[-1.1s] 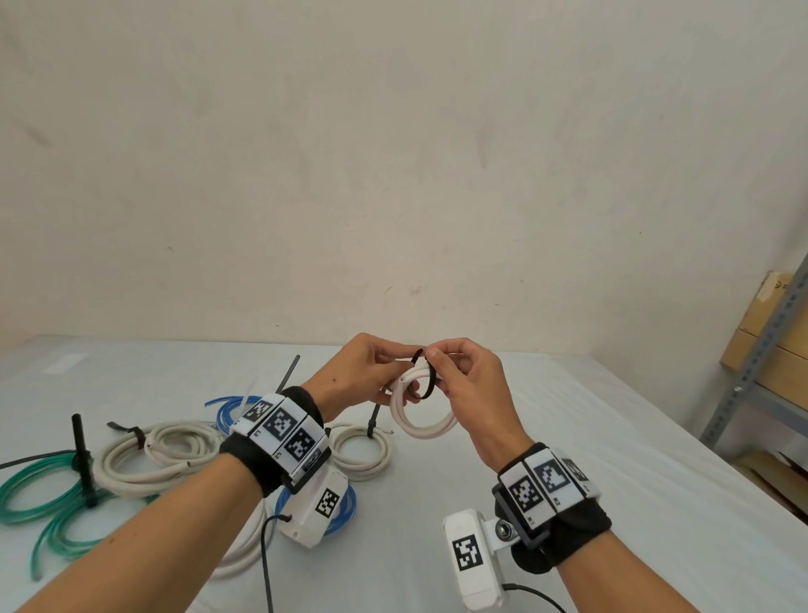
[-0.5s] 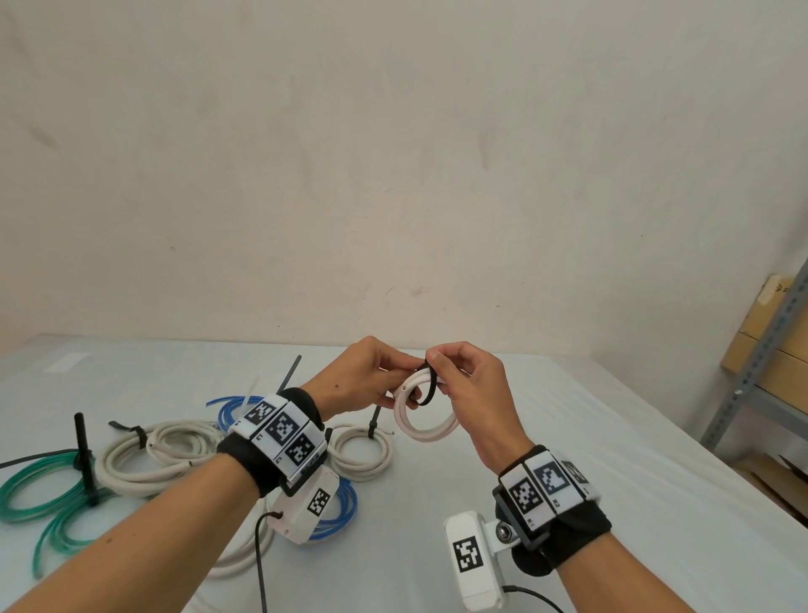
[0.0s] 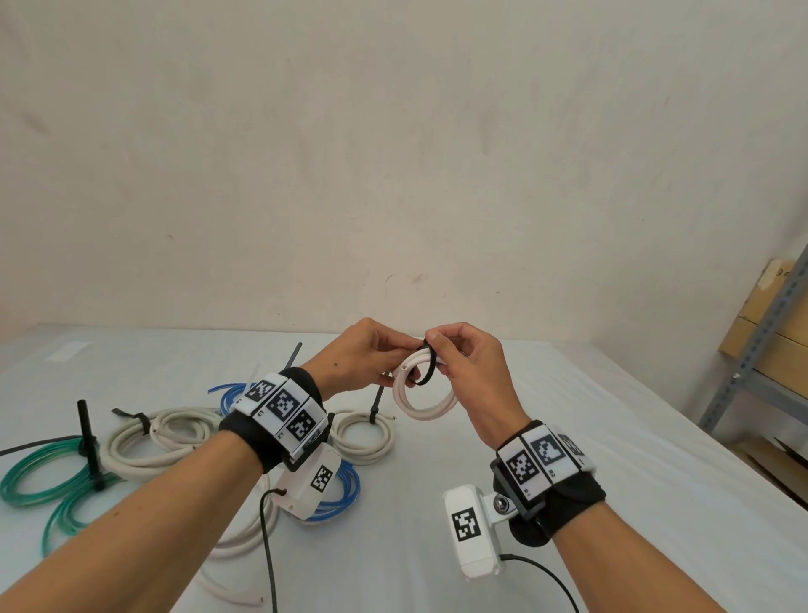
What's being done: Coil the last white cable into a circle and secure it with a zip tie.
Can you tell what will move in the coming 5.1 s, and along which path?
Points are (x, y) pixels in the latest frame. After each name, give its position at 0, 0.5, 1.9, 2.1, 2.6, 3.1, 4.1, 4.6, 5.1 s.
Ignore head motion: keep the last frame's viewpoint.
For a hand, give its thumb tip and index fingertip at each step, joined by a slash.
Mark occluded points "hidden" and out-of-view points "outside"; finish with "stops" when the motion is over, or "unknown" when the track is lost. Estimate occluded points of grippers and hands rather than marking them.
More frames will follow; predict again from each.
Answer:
small coiled white cable: (424, 386) (423, 384) (422, 389) (427, 394) (423, 401) (427, 406) (431, 396) (425, 397) (394, 361)
black zip tie: (429, 361) (428, 360) (427, 347) (427, 348) (426, 349) (431, 347) (424, 329) (424, 326) (388, 298)
left hand: (414, 353)/(432, 351) (412, 351)/(434, 348) (422, 342)/(440, 338) (419, 350)/(442, 334) (411, 348)/(439, 327) (408, 362)/(431, 356) (425, 350)/(418, 349) (426, 348)/(413, 349) (391, 314)/(379, 317)
right hand: (432, 332)/(427, 337) (431, 331)/(428, 336) (440, 316)/(439, 330) (441, 314)/(441, 327) (439, 309)/(439, 321) (443, 300)/(438, 312) (419, 303)/(417, 310) (421, 301)/(419, 306) (403, 333)/(397, 341)

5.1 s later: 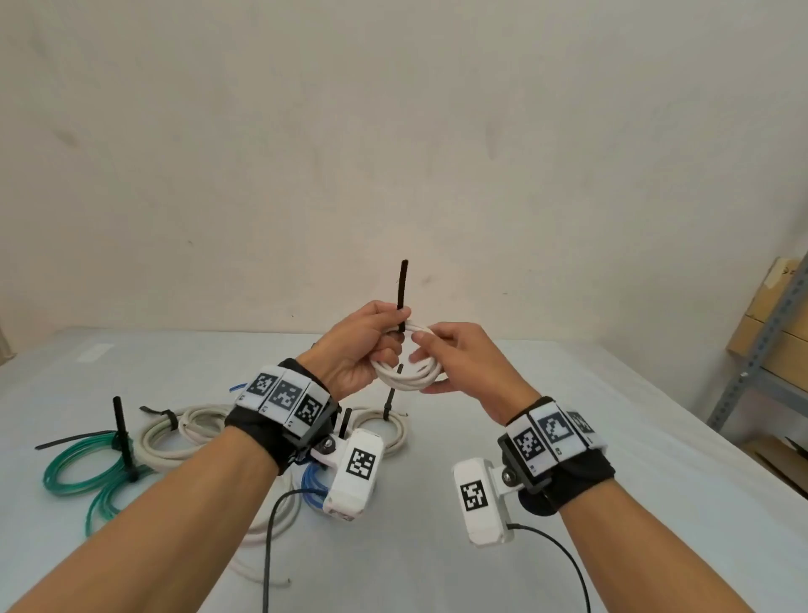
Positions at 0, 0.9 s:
small coiled white cable: (408, 359) (410, 390)
black zip tie: (401, 300) (397, 337)
left hand: (405, 314)/(393, 318) (403, 338)/(405, 338)
right hand: (416, 332)/(410, 340) (422, 349)/(416, 359)

